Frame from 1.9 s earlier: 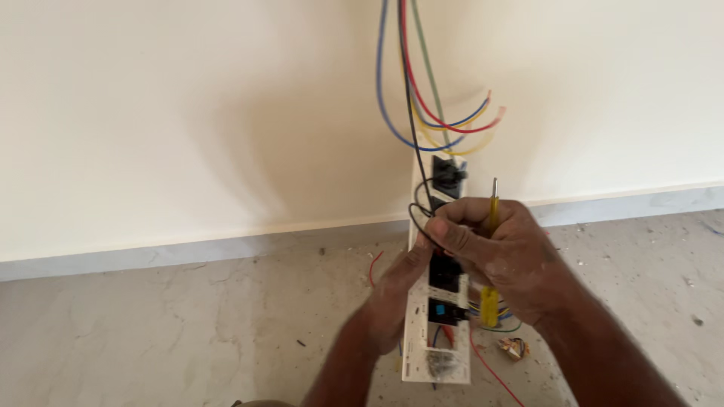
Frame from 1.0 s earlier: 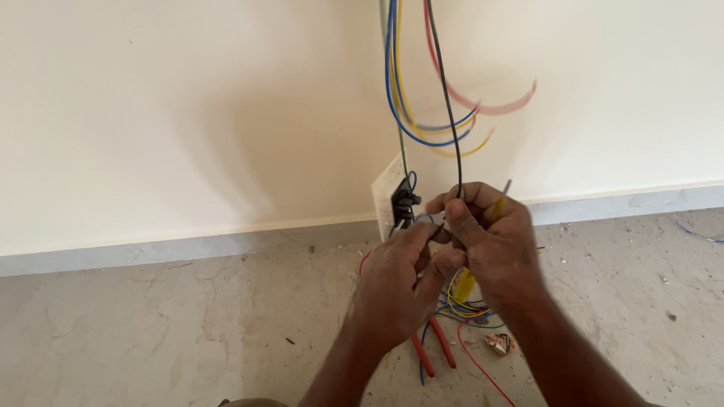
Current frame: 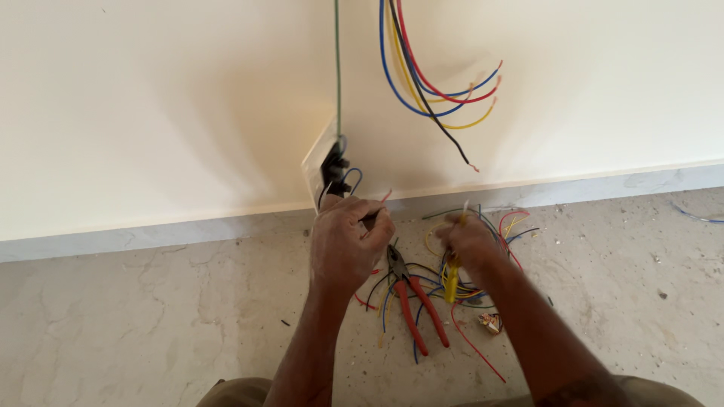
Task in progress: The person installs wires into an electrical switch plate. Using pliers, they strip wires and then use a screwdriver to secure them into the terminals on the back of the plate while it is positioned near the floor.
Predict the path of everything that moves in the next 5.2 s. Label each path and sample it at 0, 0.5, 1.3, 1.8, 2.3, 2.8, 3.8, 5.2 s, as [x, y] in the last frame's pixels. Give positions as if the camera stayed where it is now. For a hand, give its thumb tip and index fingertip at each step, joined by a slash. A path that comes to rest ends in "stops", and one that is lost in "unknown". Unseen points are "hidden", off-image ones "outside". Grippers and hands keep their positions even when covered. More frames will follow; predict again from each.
white switch plate with black sockets: [336, 187] [352, 175] [367, 181] stops
yellow screwdriver: [455, 262] [422, 257] [429, 289] [435, 315] stops
red-handled pliers: [412, 294] [412, 294] [447, 274] [479, 262] [463, 256] [452, 241] [447, 245] [457, 259]
short black wire piece: hidden hidden hidden [402, 249] [403, 239] [412, 219] [406, 220] [407, 241]
left hand: [386, 215]/[382, 213] [372, 190]/[376, 183] [413, 220]/[407, 215] [392, 284]/[401, 278] [426, 229]/[431, 234] [410, 222]/[416, 222] [410, 223]/[411, 217] [418, 239]/[402, 254]
right hand: [443, 233]/[443, 218] [423, 271]/[431, 240] [437, 278]/[438, 286] [460, 261]/[458, 275] [454, 274]/[450, 275] [456, 282]/[459, 281] [449, 276]/[459, 278] [444, 259]/[443, 283]

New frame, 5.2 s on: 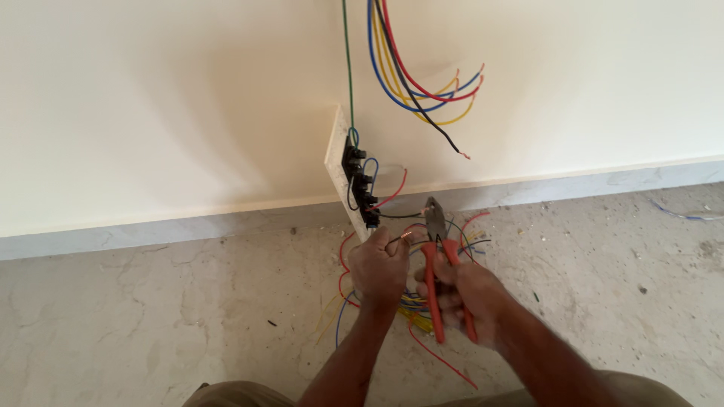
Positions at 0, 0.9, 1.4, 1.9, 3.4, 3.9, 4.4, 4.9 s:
red-handled pliers: [442, 258] [435, 245] stops
short black wire piece: [394, 241] [410, 215] [407, 227] [403, 225] [408, 234] [407, 238] [409, 238] [407, 231]
left hand: [405, 238]/[389, 254] [413, 216]/[415, 215] [413, 226]/[414, 228] [404, 221]/[407, 224] [402, 235]/[407, 231] [392, 236]/[404, 234] [394, 234]/[407, 235] [394, 229]/[406, 227]
right hand: [430, 258]/[429, 283] [423, 249]/[433, 215] [424, 248]/[428, 237] [420, 243]/[420, 232] [420, 240]/[420, 225] [436, 245]/[427, 231] [424, 252]/[429, 240] [438, 235]/[437, 221]

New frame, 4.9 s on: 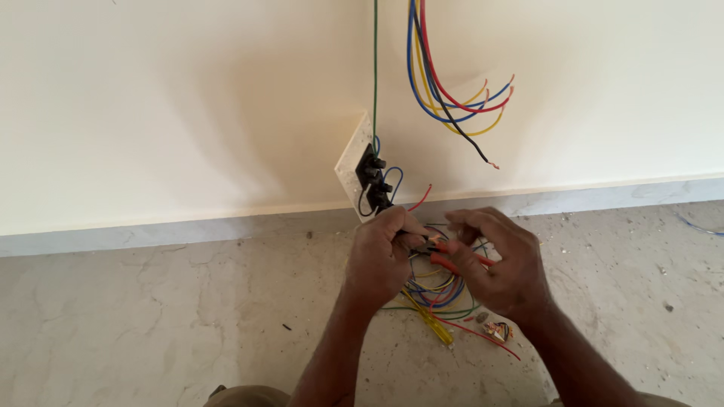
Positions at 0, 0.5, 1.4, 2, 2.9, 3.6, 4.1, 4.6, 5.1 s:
yellow screwdriver: [431, 321] [431, 321] [431, 321] [431, 321] [431, 321] [431, 321] [431, 321] [431, 321] [416, 307]
short black wire piece: [423, 239] [421, 242] [423, 247] [422, 241] [426, 246] [427, 235] [435, 242] [396, 268] [396, 268]
left hand: [410, 236]/[422, 235] [410, 240]/[423, 238] [409, 242]/[419, 243] [410, 238]/[422, 240] [422, 244]/[424, 243] [414, 233]/[416, 230] [414, 236]/[424, 231] [371, 206]/[365, 212] [373, 229]/[352, 221]
right hand: [455, 244]/[453, 229] [442, 241]/[436, 258] [439, 244]/[435, 261] [442, 242]/[437, 242] [431, 254]/[444, 246] [437, 238]/[438, 218] [446, 231]/[443, 247] [422, 310]/[431, 307] [431, 323]/[433, 307]

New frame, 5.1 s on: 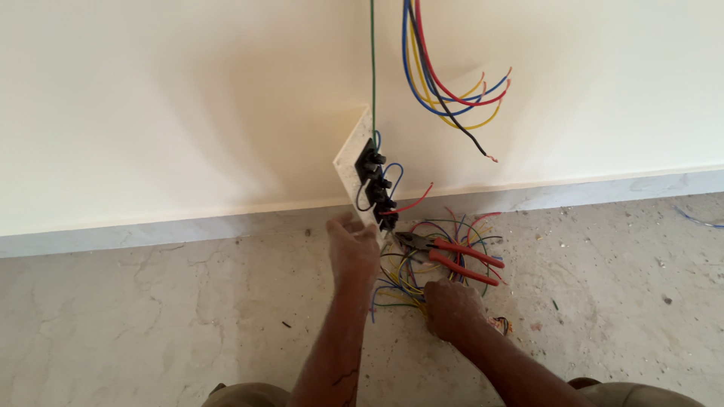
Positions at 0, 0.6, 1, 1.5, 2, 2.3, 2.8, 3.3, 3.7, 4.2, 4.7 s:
white switch plate with black sockets: [369, 183] [383, 198] [393, 180] [385, 172] [390, 180] [397, 191] [409, 195] [407, 195] [407, 196] [400, 212] [416, 234]
yellow screwdriver: [419, 303] [408, 318] [400, 329] [479, 229] [485, 234] [472, 237] [524, 243] [499, 236] [504, 236] [499, 256] [507, 263]
left hand: [375, 225]/[354, 218] [375, 227]/[383, 237] [383, 210]/[391, 228] [376, 205]/[375, 225] [381, 209]/[371, 216] [387, 212]/[391, 208] [387, 216]/[402, 242] [388, 215]/[404, 238] [388, 214]/[403, 239] [380, 218]/[383, 246] [368, 218]/[403, 211]
right hand: [433, 319]/[435, 303] [427, 325]/[429, 302] [424, 325]/[410, 311] [475, 259]/[461, 246] [480, 237]/[486, 225] [465, 240]/[467, 230] [511, 249]/[517, 247] [490, 235]/[496, 230] [495, 234]/[505, 230] [475, 246]/[480, 240] [484, 249]/[487, 250]

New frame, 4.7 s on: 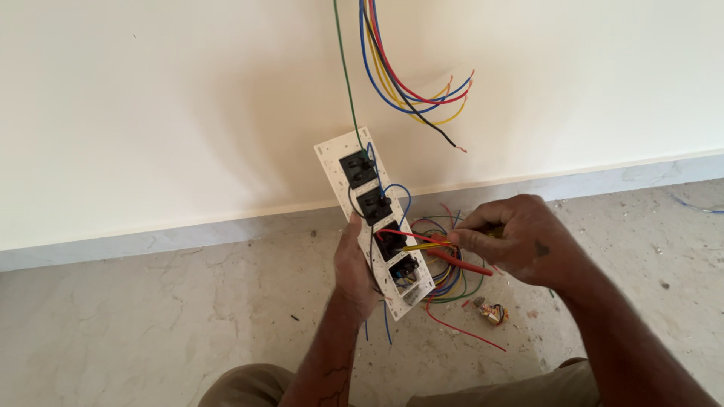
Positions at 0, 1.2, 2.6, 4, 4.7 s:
white switch plate with black sockets: [377, 220] [329, 204] [355, 206] [354, 210] [351, 215]
yellow screwdriver: [450, 242] [420, 215] [452, 225] [464, 207] [451, 202]
short black wire piece: [380, 253] [380, 253] [380, 253] [396, 233] [410, 242]
left hand: [353, 214]/[386, 208] [348, 232]/[351, 189] [369, 239]/[379, 196] [397, 231]/[378, 183] [401, 229]/[375, 177]
right hand: [454, 238]/[460, 240] [422, 214]/[426, 210] [449, 234]/[448, 219] [420, 219]/[415, 229] [414, 224]/[409, 227]

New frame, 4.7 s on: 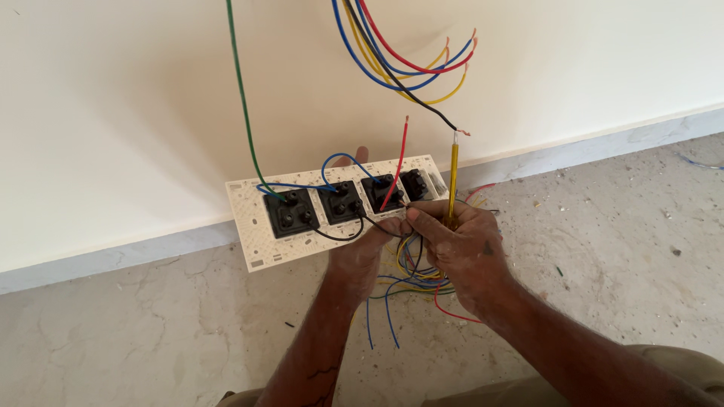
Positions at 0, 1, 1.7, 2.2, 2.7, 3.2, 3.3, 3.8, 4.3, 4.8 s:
white switch plate with black sockets: [337, 209] [346, 214] [341, 219] [341, 217] [347, 212] [344, 210] [346, 210] [347, 208] [321, 206] [324, 210]
yellow screwdriver: [454, 181] [458, 181] [434, 183] [437, 188] [431, 194] [441, 188] [439, 191] [438, 194] [463, 210] [454, 201]
short black wire piece: [416, 249] [420, 251] [420, 252] [404, 256] [411, 258] [403, 259] [401, 260] [397, 260] [368, 256] [368, 256]
left hand: [398, 221]/[361, 161] [405, 236]/[371, 175] [408, 240]/[364, 163] [406, 237]/[370, 166] [404, 237]/[391, 186] [399, 230]/[388, 180] [398, 232]/[386, 179] [397, 234]/[385, 183] [373, 217]/[350, 169] [380, 221]/[364, 173]
right hand: [413, 212]/[407, 215] [414, 210]/[412, 216] [407, 217]/[406, 219] [406, 222]/[405, 223] [409, 226]/[406, 233] [404, 220]/[403, 221] [403, 223]/[401, 223] [407, 225]/[409, 228] [466, 216]/[470, 197] [456, 209]/[462, 196]

